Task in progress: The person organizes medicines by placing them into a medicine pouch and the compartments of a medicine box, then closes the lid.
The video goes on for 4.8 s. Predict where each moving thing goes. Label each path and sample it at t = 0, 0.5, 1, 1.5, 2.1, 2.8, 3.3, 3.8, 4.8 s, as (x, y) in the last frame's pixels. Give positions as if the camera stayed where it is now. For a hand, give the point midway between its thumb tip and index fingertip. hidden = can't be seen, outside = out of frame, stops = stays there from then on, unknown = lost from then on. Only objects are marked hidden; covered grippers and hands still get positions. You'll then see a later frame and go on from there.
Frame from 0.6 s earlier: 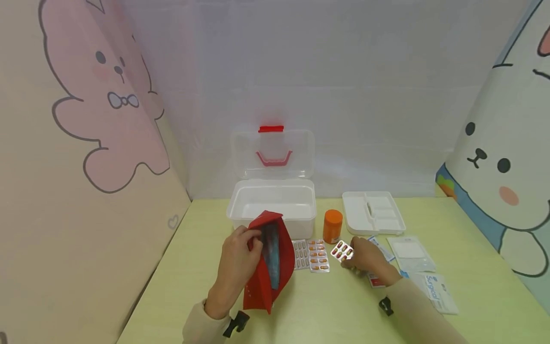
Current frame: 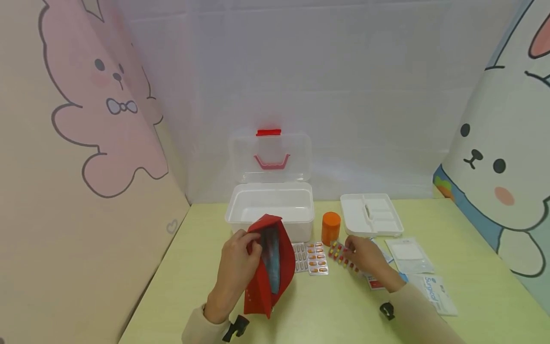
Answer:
red medicine pouch: (270, 266) (269, 266) (270, 266) (272, 265) (281, 263) (288, 265) (294, 269) (297, 271) (295, 267)
red and yellow capsule blister pack: (343, 256) (344, 251) (344, 242) (343, 240) (323, 242) (306, 253) (302, 251) hidden hidden
left hand: (257, 240) (257, 240) (258, 240) (260, 238) (268, 236) (281, 235) (290, 237) (294, 238) (288, 237)
right hand: (344, 252) (344, 244) (347, 232) (346, 229) (325, 235) (305, 241) (299, 247) (298, 245) (296, 252)

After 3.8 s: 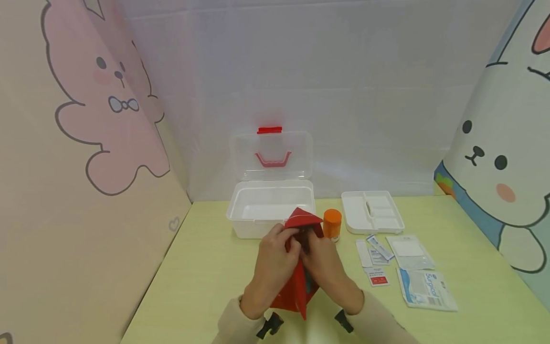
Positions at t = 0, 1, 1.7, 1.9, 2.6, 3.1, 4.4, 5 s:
red medicine pouch: (298, 268) (296, 263) (289, 260) (279, 259) (264, 260) stops
left hand: (296, 235) (289, 233) (276, 231) (266, 232) (250, 234) stops
right hand: (300, 241) (297, 248) (303, 228) (312, 226) (320, 250) (316, 251) (328, 253) (332, 254)

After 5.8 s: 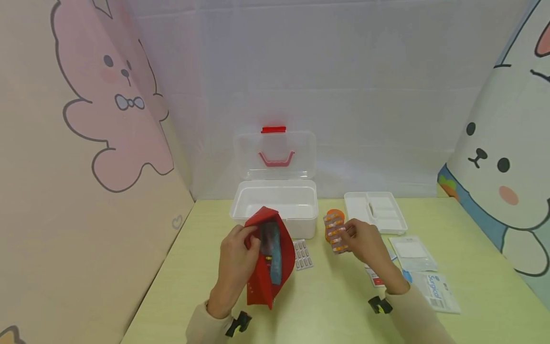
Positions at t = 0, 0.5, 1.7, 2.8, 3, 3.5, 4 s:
red medicine pouch: (271, 258) (283, 252) (300, 254) (303, 258) (303, 258) (300, 256) (298, 255)
orange capsule blister pack: (337, 233) (335, 224) (303, 236) hidden hidden hidden hidden
left hand: (256, 232) (267, 227) (292, 226) (298, 229) (295, 229) (292, 229) (289, 228)
right hand: (342, 232) (342, 225) (304, 234) (305, 248) (305, 249) (303, 248) (299, 239)

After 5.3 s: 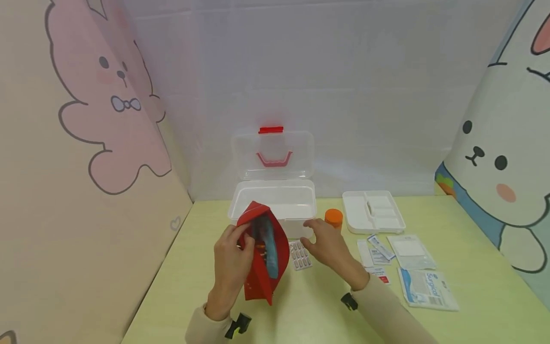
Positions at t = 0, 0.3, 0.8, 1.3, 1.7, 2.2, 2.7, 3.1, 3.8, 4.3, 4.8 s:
red medicine pouch: (266, 253) (265, 253) (265, 254) (266, 254) (266, 253) (269, 252) (268, 253) (268, 254) (271, 252) (276, 252) (282, 250)
silver blister pack of white pills: (300, 255) (300, 255) (295, 253) (294, 252) (299, 250) (301, 249) (304, 252) (310, 253) (321, 238) (328, 234) (331, 232)
left hand: (249, 230) (248, 230) (247, 231) (248, 231) (249, 229) (252, 228) (252, 230) (252, 230) (255, 228) (260, 228) (266, 226)
right hand: (303, 233) (298, 241) (294, 253) (295, 253) (301, 253) (303, 256) (308, 252) (311, 248) (324, 231) (332, 228) (335, 226)

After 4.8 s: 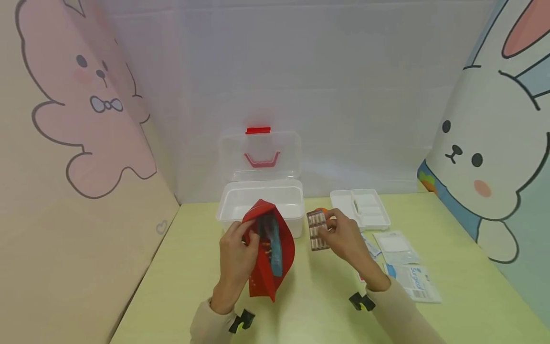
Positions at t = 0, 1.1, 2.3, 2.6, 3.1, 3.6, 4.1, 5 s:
red medicine pouch: (271, 250) (283, 248) (290, 246) (289, 246) (286, 248) (286, 247) (284, 243) (282, 241)
silver blister pack of white pills: (319, 230) (294, 237) (291, 234) (290, 235) hidden hidden hidden hidden
orange pill bottle: (322, 210) (322, 210) (322, 210) (322, 210) (322, 210) (322, 210) (322, 210) (317, 221)
left hand: (254, 226) (269, 222) (280, 221) (280, 222) (279, 222) (276, 222) (271, 220) (267, 219)
right hand: (322, 225) (297, 231) (290, 232) (289, 233) (287, 238) (287, 239) (304, 225) (319, 217)

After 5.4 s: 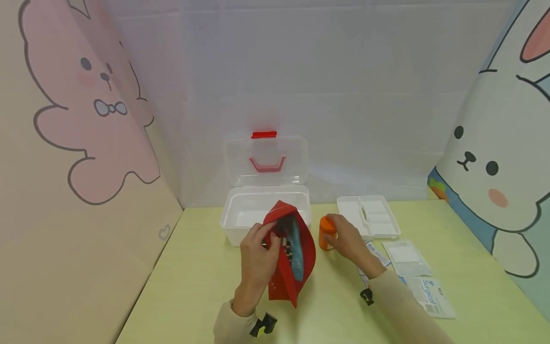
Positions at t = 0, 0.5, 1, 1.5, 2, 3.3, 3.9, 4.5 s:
red medicine pouch: (290, 253) (290, 254) (292, 254) (292, 255) (292, 255) (291, 262) stops
orange pill bottle: (327, 233) (327, 227) (340, 210) (335, 212) (317, 230) (293, 242) hidden hidden
left hand: (275, 229) (274, 228) (274, 229) (274, 228) (275, 229) (289, 235) (294, 238) (288, 234)
right hand: (325, 226) (327, 220) (342, 203) (339, 204) (320, 220) (291, 235) (294, 238) (294, 241)

